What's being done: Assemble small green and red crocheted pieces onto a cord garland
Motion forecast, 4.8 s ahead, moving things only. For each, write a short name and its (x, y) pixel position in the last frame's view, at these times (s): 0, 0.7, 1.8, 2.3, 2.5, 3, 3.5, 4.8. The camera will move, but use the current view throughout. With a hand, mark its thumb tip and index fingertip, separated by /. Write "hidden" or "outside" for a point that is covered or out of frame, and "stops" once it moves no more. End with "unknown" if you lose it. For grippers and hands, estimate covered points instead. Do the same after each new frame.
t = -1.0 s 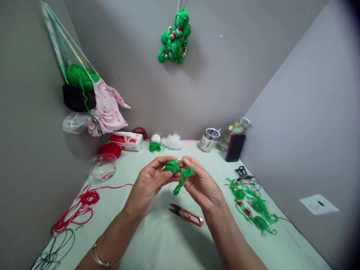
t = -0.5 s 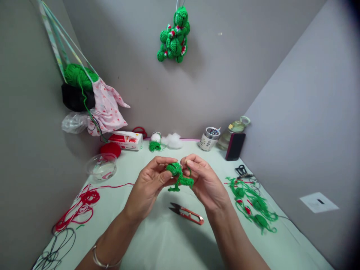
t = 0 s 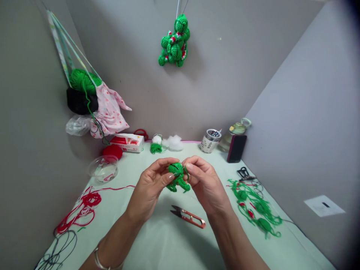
green crocheted ball on a looped cord: (176, 170) (178, 183) (187, 190) (185, 187) (182, 179) (176, 170) (174, 170) (177, 173)
metal yarn needle: (182, 164) (180, 172) (210, 151) (219, 154) (219, 156) (188, 174) (186, 175) (187, 177)
left hand: (175, 172)/(177, 161) (178, 172)/(185, 175) (187, 180)/(192, 185) (184, 179)/(189, 182) (181, 176)/(186, 172) (171, 169)/(178, 164) (170, 166)/(177, 162) (176, 172)/(180, 165)
right hand: (186, 164)/(186, 168) (182, 173)/(179, 176) (211, 153)/(209, 151) (218, 155)/(216, 160) (220, 160)/(213, 159) (198, 176)/(191, 177) (197, 178)/(190, 180) (195, 180)/(193, 187)

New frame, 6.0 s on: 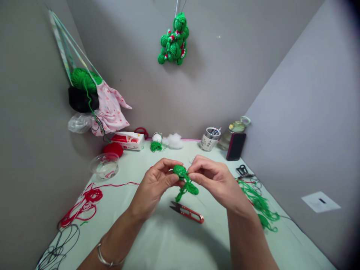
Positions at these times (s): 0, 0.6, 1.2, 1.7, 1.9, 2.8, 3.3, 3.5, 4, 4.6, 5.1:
green crocheted ball on a looped cord: (180, 173) (179, 173) (183, 185) (177, 175) (177, 175) (172, 169) (175, 174) (174, 175) (173, 175) (178, 178) (180, 175)
metal yarn needle: (187, 174) (185, 169) (200, 161) (207, 152) (216, 148) (183, 174) (182, 175) (181, 177) (181, 177) (186, 178) (181, 166)
left hand: (180, 173)/(182, 167) (179, 171)/(183, 166) (186, 179)/(194, 178) (180, 175)/(187, 168) (180, 174)/(185, 167) (173, 168)/(176, 162) (179, 179)/(175, 166) (178, 183)/(172, 169) (177, 180)/(172, 169) (182, 185)/(176, 174) (178, 171)/(178, 169)
right hand: (188, 173)/(190, 180) (190, 171)/(183, 170) (195, 159)/(196, 165) (206, 152)/(206, 153) (213, 150)/(212, 151) (192, 178)/(186, 182) (188, 176)/(184, 183) (186, 178)/(181, 184) (188, 179)/(181, 183) (185, 180)/(188, 183) (183, 185)/(183, 172)

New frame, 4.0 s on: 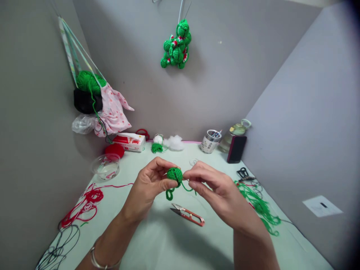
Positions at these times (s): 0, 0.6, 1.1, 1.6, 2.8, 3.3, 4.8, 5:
green crocheted ball on a looped cord: (174, 176) (179, 179) (181, 177) (181, 177) (184, 186) (188, 189) (173, 174) (179, 179)
orange thread snips: (188, 215) (188, 215) (188, 215) (188, 215) (188, 215) (188, 215) (197, 190) (207, 180)
metal yarn needle: (183, 178) (187, 180) (182, 168) (182, 166) (193, 195) hidden (175, 203) (175, 203)
left hand: (179, 182)/(174, 171) (184, 186)/(178, 176) (180, 173)/(179, 170) (181, 174)/(180, 174) (185, 180)/(188, 181) (188, 184)/(192, 183) (175, 178)/(178, 162) (181, 183)/(186, 165)
right hand: (189, 181)/(183, 184) (187, 182)/(189, 185) (184, 187)/(185, 174) (187, 176)/(185, 175) (198, 175)/(189, 161) (204, 179)/(206, 191) (199, 193)/(194, 194) (204, 180)/(194, 179)

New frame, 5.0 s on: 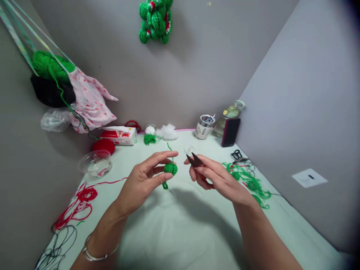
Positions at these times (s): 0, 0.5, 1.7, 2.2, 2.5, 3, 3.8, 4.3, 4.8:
green crocheted ball on a looped cord: (170, 170) (181, 180) (180, 181) (194, 193) (187, 200) (179, 190) (165, 207) stops
orange thread snips: (200, 167) (191, 177) (189, 180) stops
green crocheted ball with yarn tail: (235, 175) (235, 175) (235, 175) (235, 175) (235, 175) (235, 175) (237, 171) (244, 155) (197, 178)
short green yarn offcut: hidden (188, 155) (178, 156) (201, 165) (250, 165) hidden hidden hidden hidden
left hand: (173, 174)/(177, 155) (181, 183)/(189, 162) (181, 183)/(183, 155) (191, 191)/(192, 162) (188, 185)/(198, 179) (180, 177)/(179, 173) (175, 194)/(178, 190) (182, 183)/(186, 180) (184, 187)/(182, 195)
right hand: (197, 167)/(186, 167) (186, 178)/(188, 183) (186, 171)/(186, 177) (209, 170)/(211, 174) (252, 163)/(252, 171) (184, 193)/(179, 182) (237, 175)/(236, 172) (246, 158)/(240, 153) (196, 181)/(194, 181)

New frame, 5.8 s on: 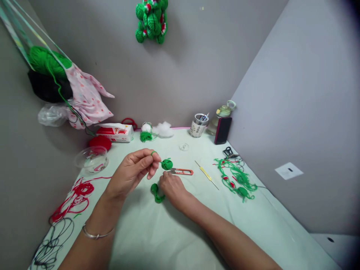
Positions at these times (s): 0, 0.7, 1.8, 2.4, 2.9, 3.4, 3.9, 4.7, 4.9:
metal yarn needle: hidden (166, 157) (167, 152) (168, 153) (168, 151) (167, 149) (170, 150) (172, 157) (169, 167)
green crocheted ball with yarn tail: (166, 164) (162, 174) (163, 166) hidden hidden hidden hidden hidden (162, 167)
left hand: (154, 156)/(157, 160) (162, 158)/(168, 157) (164, 164)/(173, 147) (165, 163)/(174, 147) (166, 162)/(173, 147) (165, 162)/(172, 145) (166, 162)/(174, 146) (166, 163)/(174, 151) (164, 171)/(171, 162)
right hand: (166, 182)/(162, 184) (179, 154)/(183, 155) (174, 162)/(165, 159) (174, 161)/(168, 163) (174, 159)/(169, 160) (174, 159)/(169, 161) (176, 158)/(170, 160) (174, 159)/(170, 164) (171, 168)/(168, 173)

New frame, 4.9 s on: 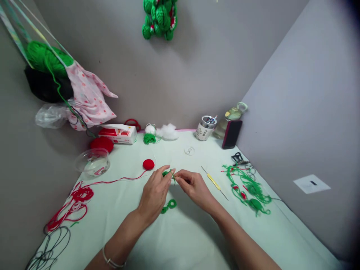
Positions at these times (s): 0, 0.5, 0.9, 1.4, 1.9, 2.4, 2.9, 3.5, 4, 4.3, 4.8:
green crocheted ball on a looped cord: (166, 208) (166, 208) (166, 208) (166, 208) (166, 208) (166, 208) (166, 208) (166, 208) (166, 208) (170, 208) (177, 174)
metal yarn needle: (174, 176) (172, 180) (171, 181) (172, 180) (171, 179) (170, 182) (170, 180) (173, 177) (184, 176) (201, 160) (202, 150)
green crocheted ball with yarn tail: (166, 175) (165, 174) (165, 174) (165, 174) (165, 174) (165, 174) (165, 174) (166, 185) (174, 199) (196, 200) (189, 190)
left hand: (168, 179)/(176, 169) (166, 184)/(174, 174) (166, 185)/(174, 175) (166, 187)/(174, 177) (163, 181)/(166, 180) (166, 180)/(167, 183) (162, 180)/(160, 184) (165, 183)/(170, 176) (169, 198)/(171, 192) (165, 204)/(167, 210) (170, 169)/(171, 175)
right hand: (176, 176)/(172, 181) (173, 181)/(171, 186) (173, 181)/(171, 187) (173, 182)/(171, 188) (175, 181)/(172, 183) (173, 184)/(169, 186) (175, 182)/(171, 184) (174, 179)/(174, 182) (184, 177)/(187, 178) (201, 159)/(200, 161) (203, 152)/(194, 143)

